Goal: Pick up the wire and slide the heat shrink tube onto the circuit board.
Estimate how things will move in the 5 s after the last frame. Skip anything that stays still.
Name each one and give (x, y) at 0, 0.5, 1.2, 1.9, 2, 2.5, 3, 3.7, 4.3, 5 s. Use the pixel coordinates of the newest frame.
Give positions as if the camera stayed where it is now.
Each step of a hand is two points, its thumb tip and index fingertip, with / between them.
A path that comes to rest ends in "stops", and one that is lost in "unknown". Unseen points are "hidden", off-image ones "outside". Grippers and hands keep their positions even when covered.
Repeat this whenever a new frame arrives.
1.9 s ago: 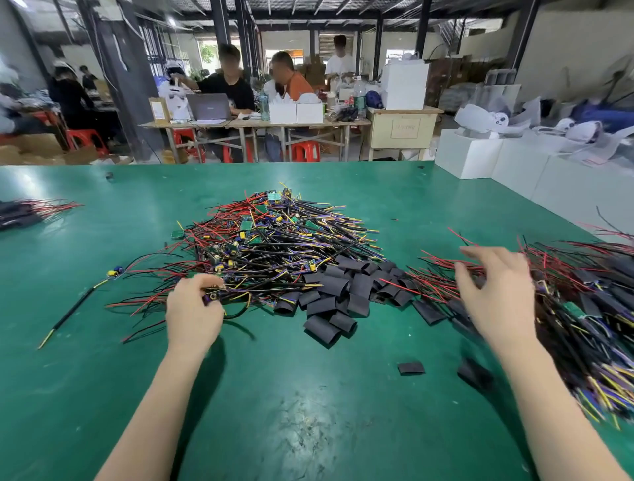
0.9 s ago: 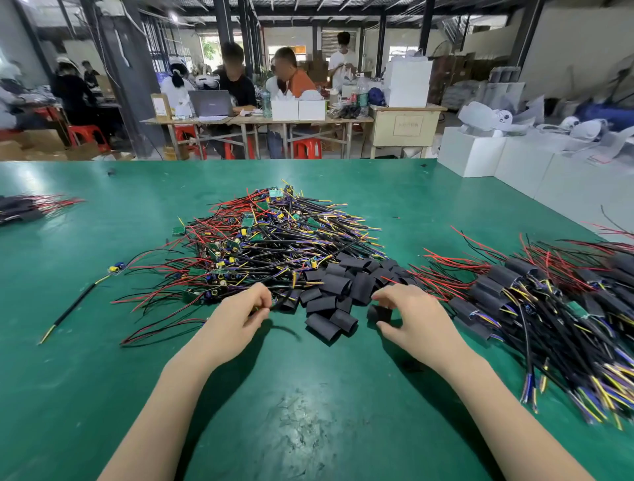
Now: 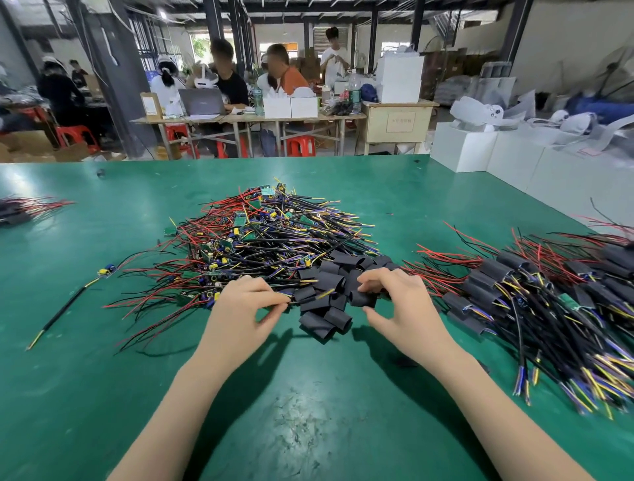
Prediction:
wire with small circuit board: (238, 303) (251, 318) (290, 330) (316, 318) (318, 317) (324, 315) (320, 309) (348, 267) (504, 261) hidden
black heat shrink tube: (364, 298) (352, 308) (355, 318) (337, 321) (337, 320) (340, 316) (326, 309) (353, 267) (502, 260) (503, 258)
left hand: (281, 307)/(289, 304) (292, 316)/(299, 315) (295, 338)/(295, 313) (312, 327)/(319, 309) (315, 327)/(320, 308) (314, 320)/(321, 302) (306, 315)/(307, 301) (292, 296)/(293, 282) (221, 300)/(220, 283) (218, 298)/(208, 287)
right hand: (366, 310)/(359, 283) (355, 320)/(347, 291) (365, 320)/(345, 296) (337, 330)/(324, 306) (337, 329)/(325, 303) (336, 326)/(324, 303) (329, 331)/(332, 306) (363, 281)/(368, 271) (487, 261)/(518, 245) (359, 328)/(356, 323)

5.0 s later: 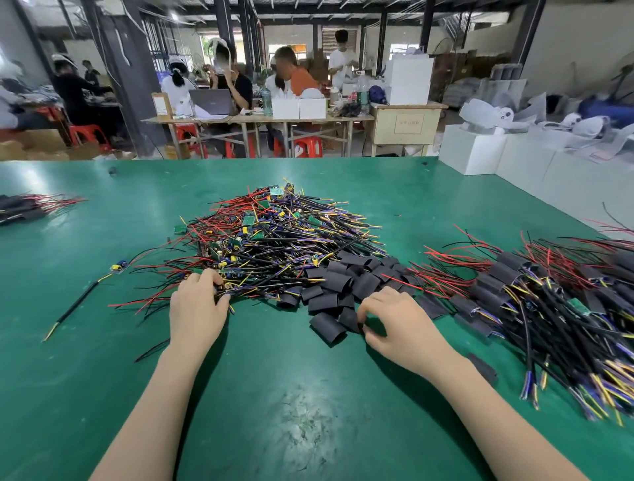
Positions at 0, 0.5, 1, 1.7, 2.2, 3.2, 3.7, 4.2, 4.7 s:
wire with small circuit board: (218, 288) (224, 292) (233, 261) (255, 269) (257, 271) (300, 302) (316, 300) (321, 312) (323, 309)
black heat shrink tube: (372, 322) (375, 322) (366, 325) (401, 288) (393, 276) (350, 302) (342, 296) (344, 309) (344, 308)
left hand: (227, 296)/(218, 285) (241, 292)/(231, 290) (247, 262)/(243, 257) (264, 275)/(264, 270) (269, 277)/(266, 271) (310, 314)/(311, 296) (321, 308)/(323, 289) (324, 322)/(326, 300) (319, 309)/(325, 302)
right hand: (366, 328)/(363, 323) (353, 324)/(357, 306) (342, 324)/(351, 318) (395, 299)/(392, 284) (393, 287)/(388, 276) (353, 313)/(352, 297) (351, 301)/(349, 287) (347, 322)/(341, 302) (347, 322)/(340, 301)

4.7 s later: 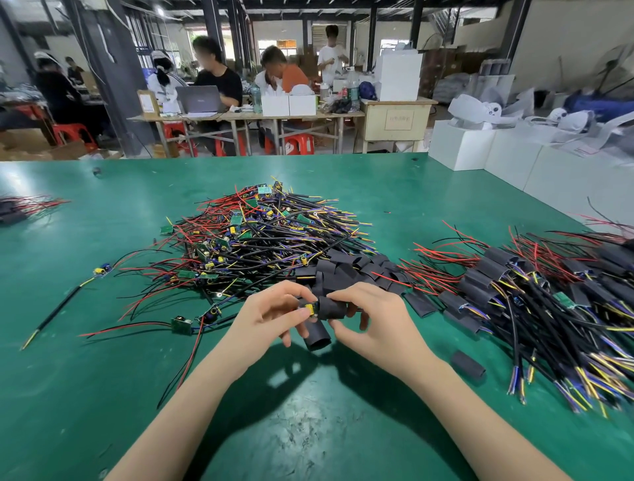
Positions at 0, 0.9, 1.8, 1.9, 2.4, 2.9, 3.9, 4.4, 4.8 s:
wire with small circuit board: (310, 309) (319, 321) (327, 322) (328, 325) (384, 260) (514, 257) hidden hidden hidden
black heat shrink tube: (332, 307) (335, 320) (332, 322) (331, 325) (386, 260) (514, 256) (494, 257) stops
wire with small circuit board: (211, 315) (211, 315) (211, 315) (211, 315) (215, 311) (219, 307) (204, 290) (217, 288) (245, 306)
black heat shrink tube: hidden hidden hidden hidden hidden hidden (364, 295) (369, 303) (365, 309)
left hand: (306, 310)/(312, 302) (315, 325)/(313, 308) (311, 329)/(314, 320) (312, 330)/(313, 322) (260, 291)/(268, 280) (237, 304)/(225, 294) (209, 289)/(206, 277) (222, 276)/(226, 277) (259, 304)/(265, 304)
right hand: (334, 322)/(327, 301) (333, 332)/(327, 314) (326, 333)/(324, 316) (325, 335)/(321, 318) (388, 261)/(386, 239) (509, 259)/(535, 238) (373, 318)/(363, 297) (364, 306)/(359, 292) (360, 312)/(363, 295)

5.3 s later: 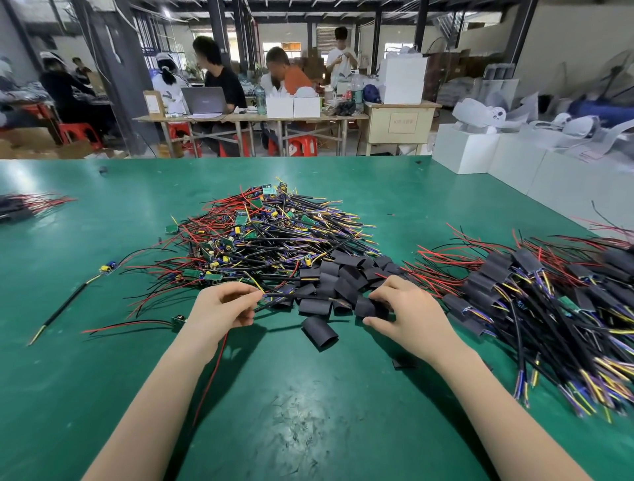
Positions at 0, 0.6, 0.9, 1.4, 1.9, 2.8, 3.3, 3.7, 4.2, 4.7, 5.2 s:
wire with small circuit board: (243, 299) (243, 294) (248, 295) (274, 304) (297, 311) (306, 324) (312, 320) (317, 323) (321, 327) (327, 330) (340, 309)
black heat shrink tube: (369, 307) (366, 301) (362, 304) (356, 308) (345, 305) (330, 319) (334, 321) (335, 326) (332, 328) (332, 331) (346, 310)
left hand: (260, 295)/(262, 297) (257, 288)/(260, 288) (263, 292)/(265, 292) (289, 305)/(292, 307) (304, 316)/(305, 302) (307, 310)/(311, 318) (309, 318)/(312, 313) (312, 322)/(316, 312) (310, 324)/(308, 309) (312, 336)/(310, 325) (306, 311)/(315, 300)
right hand: (362, 319)/(368, 297) (358, 309)/(365, 295) (355, 317)/(363, 299) (351, 324)/(357, 301) (339, 320)/(346, 295) (331, 338)/(329, 315) (333, 336)/(329, 315) (328, 339)/(329, 321) (328, 343)/(326, 320) (327, 342)/(326, 320) (341, 316)/(341, 304)

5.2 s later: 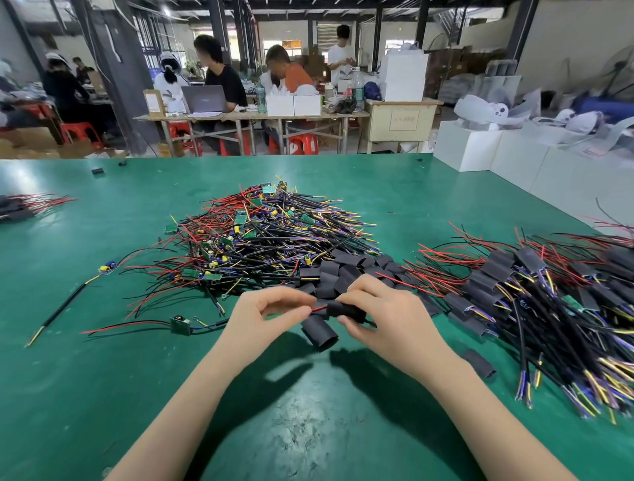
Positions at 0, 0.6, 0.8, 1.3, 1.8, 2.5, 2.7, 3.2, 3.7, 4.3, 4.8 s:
wire with small circuit board: (339, 309) (517, 262) (517, 261) hidden hidden hidden hidden hidden hidden hidden hidden
black heat shrink tube: (346, 310) (517, 262) (516, 260) (510, 259) stops
wire with small circuit board: (181, 325) (181, 325) (181, 325) (180, 324) (206, 320) (232, 311) (235, 310) (247, 313) (273, 320) (312, 310) (312, 315)
black heat shrink tube: hidden hidden hidden hidden (352, 298) (359, 301) (366, 291) (366, 292) (359, 306) (342, 312) (338, 314)
left hand: (305, 312)/(314, 301) (274, 288)/(281, 278) (273, 288)/(279, 279) (245, 309)/(248, 293) (232, 318)/(246, 309) (270, 297)/(282, 288) (274, 300)/(288, 289) (281, 307)/(296, 296) (267, 322)/(289, 293) (300, 315)/(306, 310) (299, 315)/(309, 314)
right hand: (341, 316)/(340, 305) (512, 259)/(527, 243) (507, 259)/(530, 239) (357, 314)/(349, 290) (351, 309)/(347, 292) (355, 314)/(359, 290) (364, 308)/(365, 283) (362, 306)/(357, 282) (363, 320)/(351, 297) (343, 325)/(332, 300) (341, 327)/(328, 303)

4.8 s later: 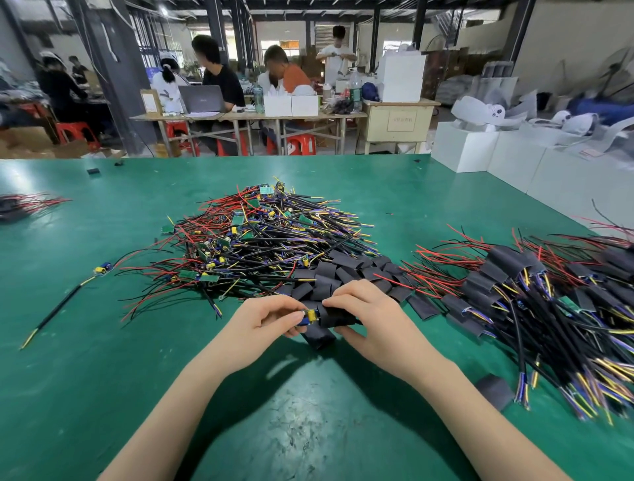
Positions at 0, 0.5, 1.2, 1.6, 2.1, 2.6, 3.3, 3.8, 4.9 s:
wire with small circuit board: (310, 316) (310, 316) (311, 318) (314, 316) (315, 315) (320, 317) (328, 320) (532, 229) (524, 255)
black heat shrink tube: (336, 315) (332, 318) (333, 319) (332, 321) (331, 321) (329, 318) (334, 319) (531, 228) (523, 253)
left hand: (297, 317)/(307, 316) (298, 315)/(301, 309) (302, 318)/(305, 318) (304, 314)/(308, 312) (304, 312)/(313, 308) (304, 317)/(304, 310) (306, 321)/(312, 302) (274, 297)/(282, 283) (223, 297)/(222, 285)
right hand: (339, 328)/(326, 304) (330, 331)/(324, 307) (336, 334)/(326, 307) (327, 339)/(322, 308) (325, 335)/(327, 315) (325, 335)/(324, 311) (330, 329)/(326, 314) (514, 235)/(547, 215) (315, 350)/(322, 334)

